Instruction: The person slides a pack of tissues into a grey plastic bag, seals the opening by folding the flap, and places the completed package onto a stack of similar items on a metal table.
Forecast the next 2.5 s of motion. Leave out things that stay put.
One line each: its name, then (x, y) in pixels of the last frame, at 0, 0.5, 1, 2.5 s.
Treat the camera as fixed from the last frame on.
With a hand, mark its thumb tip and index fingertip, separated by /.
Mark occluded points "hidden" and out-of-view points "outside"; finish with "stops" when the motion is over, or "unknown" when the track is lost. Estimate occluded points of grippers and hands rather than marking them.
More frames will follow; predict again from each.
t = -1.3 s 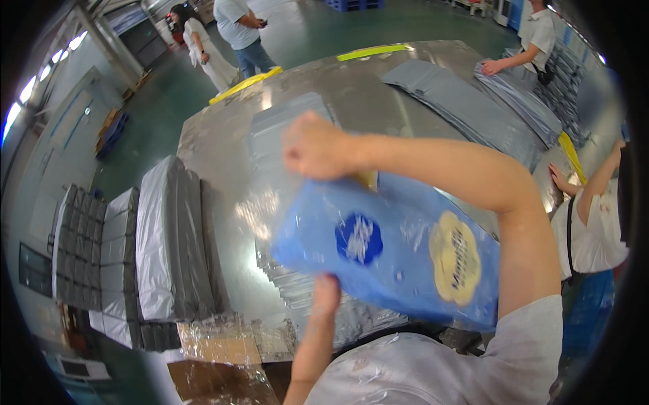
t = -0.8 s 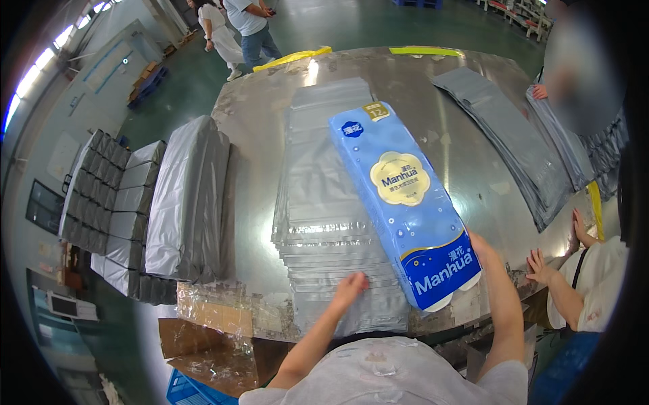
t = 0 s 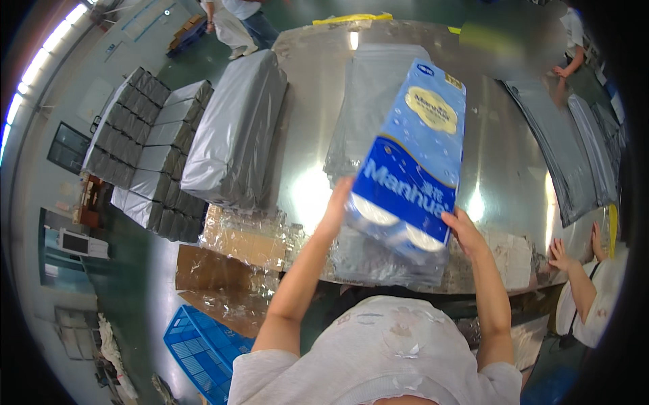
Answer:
blue Manhua tissue pack: (414, 157) (422, 165) (427, 150) (432, 134)
left hand: (348, 182)/(358, 179) (328, 225)/(317, 184) (327, 211)/(321, 194) (396, 157)/(390, 138)
right hand: (444, 215)/(439, 201) (386, 283)/(432, 223) (387, 259)/(415, 220) (437, 224)/(445, 213)

